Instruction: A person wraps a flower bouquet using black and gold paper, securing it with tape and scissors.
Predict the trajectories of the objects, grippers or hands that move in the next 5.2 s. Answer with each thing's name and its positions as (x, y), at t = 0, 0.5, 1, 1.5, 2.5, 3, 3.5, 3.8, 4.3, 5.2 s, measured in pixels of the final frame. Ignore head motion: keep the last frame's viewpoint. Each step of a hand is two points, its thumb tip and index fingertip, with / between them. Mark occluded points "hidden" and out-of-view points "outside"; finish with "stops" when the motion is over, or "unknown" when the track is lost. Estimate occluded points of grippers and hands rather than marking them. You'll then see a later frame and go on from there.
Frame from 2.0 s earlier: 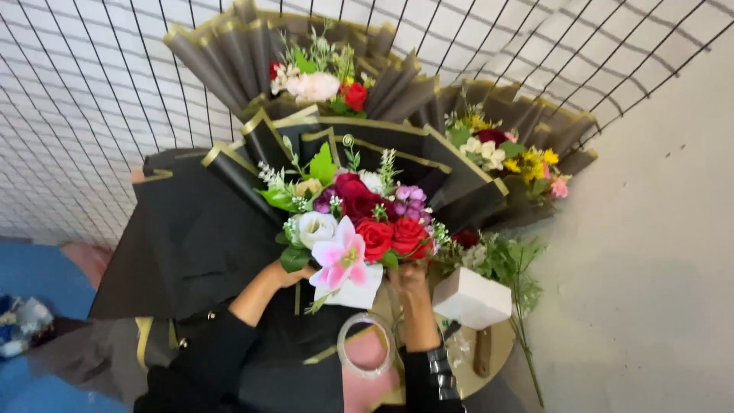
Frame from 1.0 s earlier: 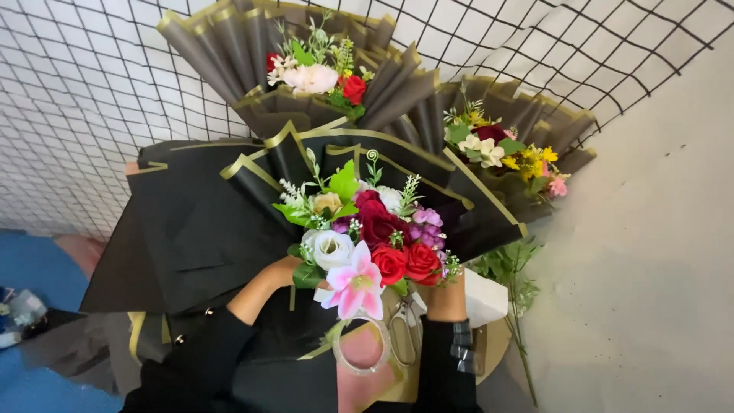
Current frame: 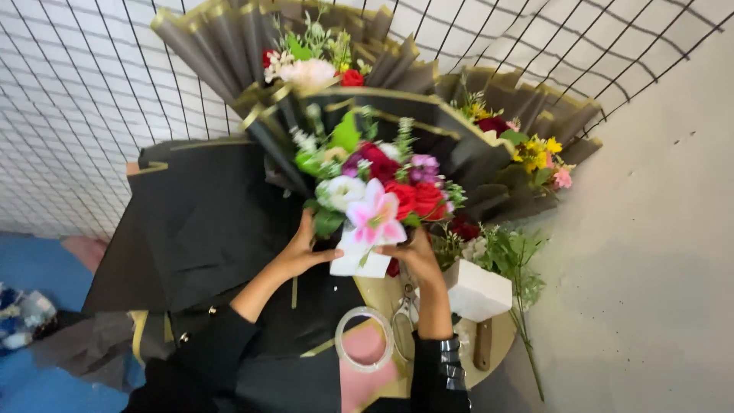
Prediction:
bouquet with pink lily on white foam base: (376, 186) (387, 175) (387, 172) (382, 167) (376, 172) (376, 172) (376, 172) (376, 172) (376, 172) (345, 225)
black wrapping sheet with gold edge: (212, 229) (212, 229) (212, 229) (222, 217) (235, 224) (224, 225) (201, 211) (246, 262) (305, 297) (256, 286)
left hand: (346, 254)/(327, 206) (344, 246)/(335, 215) (316, 221)/(314, 211) (224, 228)/(183, 208) (206, 204)/(202, 195) (183, 179)/(175, 159) (113, 205)/(116, 184) (189, 234)/(176, 225) (301, 310)/(300, 271) (222, 255)/(200, 250)
right hand: (374, 253)/(389, 215) (385, 248)/(409, 216) (384, 237)/(416, 204) (367, 253)/(372, 248) (263, 183)/(275, 180) (272, 173)/(285, 176) (290, 195)/(278, 202) (316, 225)/(315, 229) (332, 272)/(321, 251) (356, 270)/(391, 246)

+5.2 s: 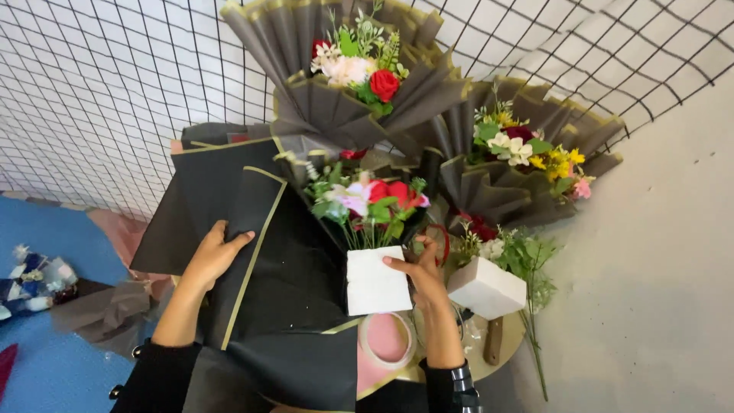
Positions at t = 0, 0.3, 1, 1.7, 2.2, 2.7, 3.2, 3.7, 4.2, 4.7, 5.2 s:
bouquet with pink lily on white foam base: (369, 212) (385, 221) (407, 160) (408, 160) (412, 161) (409, 165) (412, 159) stops
black wrapping sheet with gold edge: (281, 264) (279, 265) (301, 255) (276, 237) stops
left hand: (254, 231)/(231, 225) (250, 237)/(241, 235) (278, 228)/(253, 201) (378, 238)/(355, 197) (383, 236)/(359, 196) (378, 237)/(360, 193) (382, 231)/(358, 189) (378, 226)/(357, 190) (381, 230)/(362, 186) stops
right hand: (379, 255)/(412, 237) (404, 294)/(420, 259) (395, 222)/(434, 196) (392, 224)/(421, 196) (383, 232)/(407, 205) (379, 227)/(405, 203) (379, 220)/(415, 201) (387, 216)/(415, 201) (392, 215)/(439, 202) (408, 208)/(439, 205) (407, 205)/(438, 204)

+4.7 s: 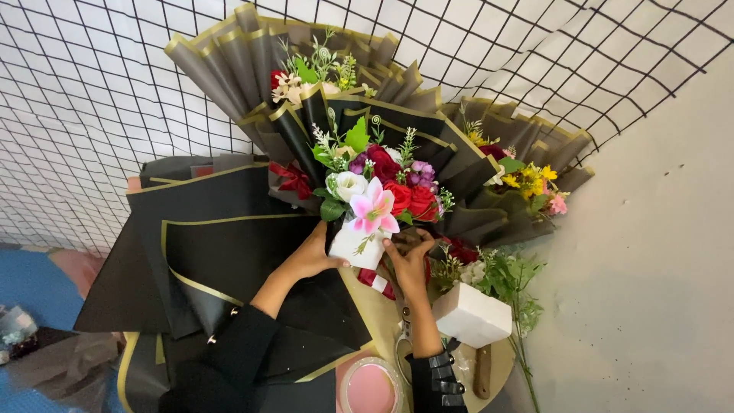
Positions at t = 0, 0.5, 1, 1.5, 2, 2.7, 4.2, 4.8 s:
black wrapping sheet with gold edge: (247, 278) (247, 278) (247, 278) (247, 278) (260, 275) (271, 277) (274, 281) (259, 301)
left hand: (358, 264)/(332, 215) (359, 263)/(333, 214) (352, 261)/(326, 211) (322, 251)/(318, 221) (291, 218)/(297, 211) (278, 286)/(246, 242) (260, 304)/(234, 260) (250, 329)/(230, 277)
right hand: (383, 234)/(415, 228) (382, 232)/(414, 227) (382, 230)/(415, 224) (414, 257)/(415, 265) (241, 328)/(236, 313) (295, 315)/(305, 287) (322, 305)/(340, 271) (303, 304)/(295, 277)

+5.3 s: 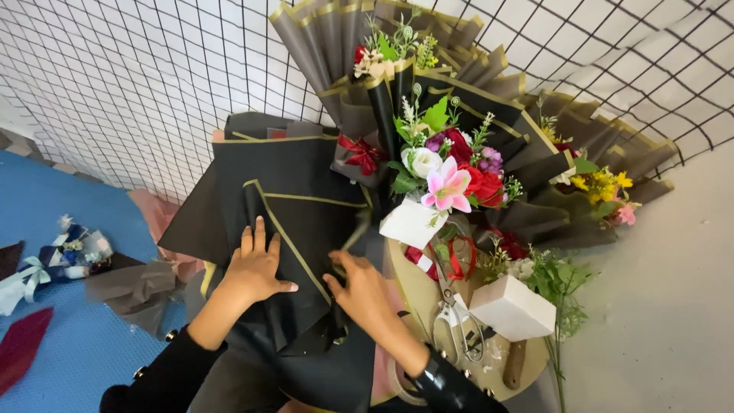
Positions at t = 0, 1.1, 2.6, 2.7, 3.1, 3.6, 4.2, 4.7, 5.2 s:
black wrapping sheet with gold edge: (307, 264) (309, 247) stops
left hand: (292, 287)/(273, 237) (301, 273)/(281, 232) (390, 279)/(369, 264) (437, 339)/(431, 326) (434, 345)/(427, 335) (428, 341)/(428, 337) stops
right hand: (328, 277)/(330, 256) (326, 266)/(331, 250) (313, 301)/(316, 267) (313, 299)/(315, 263) (314, 299)/(317, 263) stops

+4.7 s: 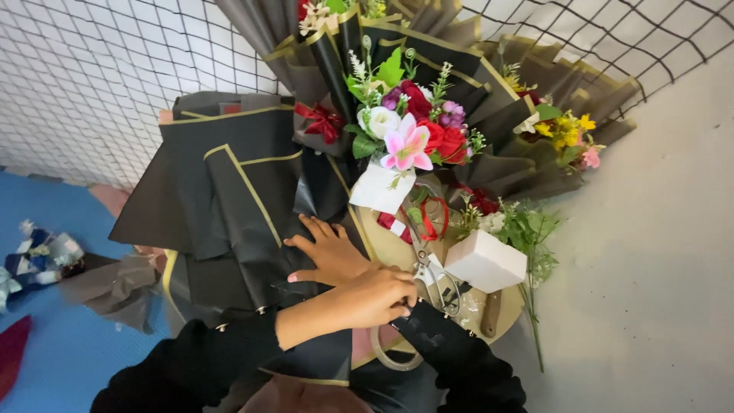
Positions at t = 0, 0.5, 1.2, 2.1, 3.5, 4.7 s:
small piece of clear tape: hidden (408, 312) (406, 313) (411, 312) hidden (280, 247)
left hand: (407, 310)/(406, 308) (409, 309)/(407, 310) (405, 311)/(401, 305) (412, 311)/(403, 309) (372, 292)/(377, 285) (274, 247)/(277, 233)
right hand: (291, 278)/(292, 244) (289, 280)/(293, 245) (291, 279)/(292, 245) (290, 278)/(292, 243) (294, 284)/(287, 244) (299, 292)/(289, 247)

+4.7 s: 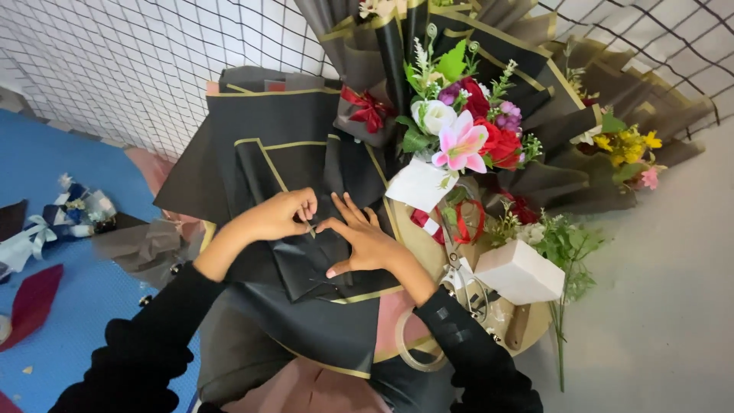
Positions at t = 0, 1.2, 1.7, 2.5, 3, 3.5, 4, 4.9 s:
left hand: (306, 228)/(309, 214) (299, 240)/(302, 211) (309, 233)/(308, 227) (307, 236)/(311, 227) (305, 235)/(312, 225) (309, 237)/(312, 228) (309, 245)/(312, 227) (310, 231)/(311, 226)
right hand: (326, 275)/(319, 230) (323, 262)/(319, 222) (326, 260)/(328, 202) (324, 259)/(327, 205) (323, 260)/(327, 207) stops

